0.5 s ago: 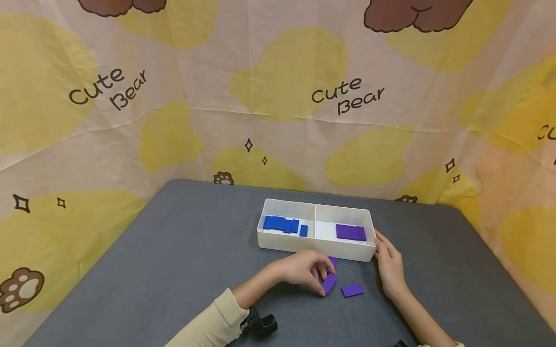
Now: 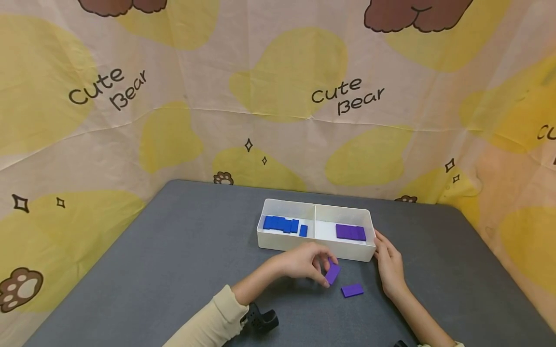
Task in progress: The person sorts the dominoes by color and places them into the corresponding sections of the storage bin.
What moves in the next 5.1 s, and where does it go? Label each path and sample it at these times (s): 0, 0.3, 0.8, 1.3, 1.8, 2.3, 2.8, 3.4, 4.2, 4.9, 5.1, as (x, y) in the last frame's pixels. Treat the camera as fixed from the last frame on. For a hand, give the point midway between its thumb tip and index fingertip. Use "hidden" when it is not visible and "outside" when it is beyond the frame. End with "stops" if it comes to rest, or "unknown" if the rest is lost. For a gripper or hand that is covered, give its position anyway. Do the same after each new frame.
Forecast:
purple domino: (333, 275) (335, 269) (340, 259) (340, 247) (338, 236) (336, 226) (332, 223) (334, 227) stops
left hand: (330, 277) (333, 272) (339, 262) (337, 251) (336, 239) (335, 228) (331, 225) (332, 230) stops

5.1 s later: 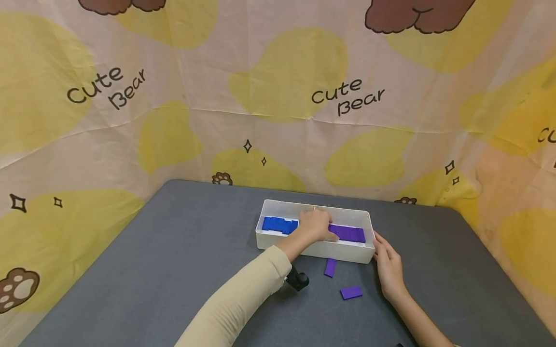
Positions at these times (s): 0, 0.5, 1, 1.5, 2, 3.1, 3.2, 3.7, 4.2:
left hand: (332, 232) (331, 228) (332, 229) (339, 236) (339, 245) (330, 265) (331, 266) (331, 271) (331, 271)

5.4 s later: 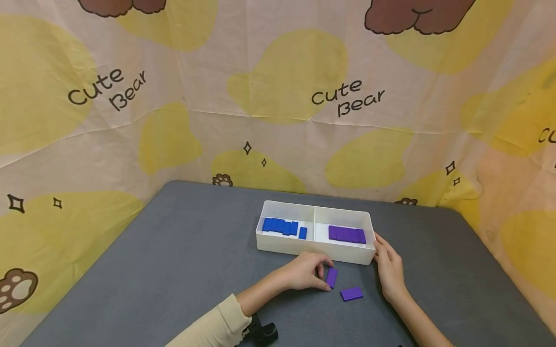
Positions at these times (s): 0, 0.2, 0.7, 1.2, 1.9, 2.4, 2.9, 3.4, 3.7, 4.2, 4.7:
purple domino: (332, 278) (331, 280) (332, 279) (333, 274) (338, 258) (338, 244) (331, 231) (327, 224) (326, 226) stops
left hand: (329, 280) (329, 282) (329, 282) (330, 276) (336, 262) (335, 247) (330, 233) (325, 226) (325, 228) (326, 230) (322, 234)

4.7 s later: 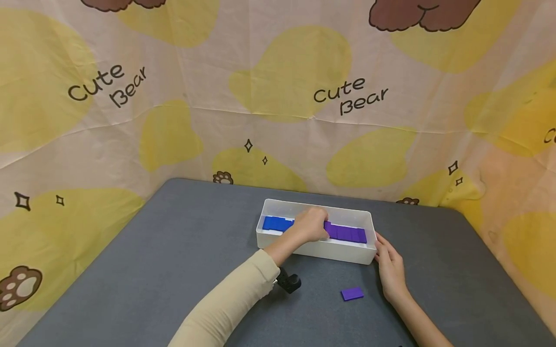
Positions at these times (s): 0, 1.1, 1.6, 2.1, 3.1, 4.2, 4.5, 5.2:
left hand: (323, 233) (323, 234) (327, 232) (336, 228) (355, 256) (354, 285) (353, 287) (350, 297)

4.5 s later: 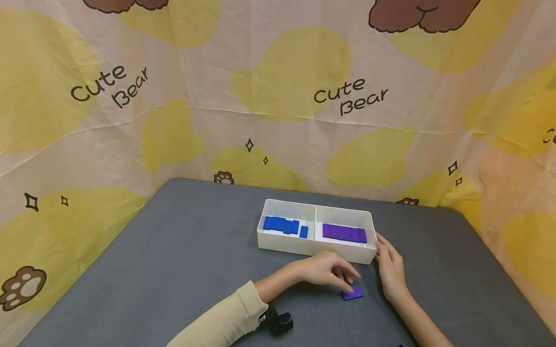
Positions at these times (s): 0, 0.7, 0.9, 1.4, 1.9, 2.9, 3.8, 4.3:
purple domino: (353, 293) (352, 293) (350, 295) (350, 295) (349, 291) (344, 277) (342, 246) (333, 232)
left hand: (353, 287) (350, 296) (348, 297) (347, 297) (346, 294) (341, 279) (340, 249) (334, 235)

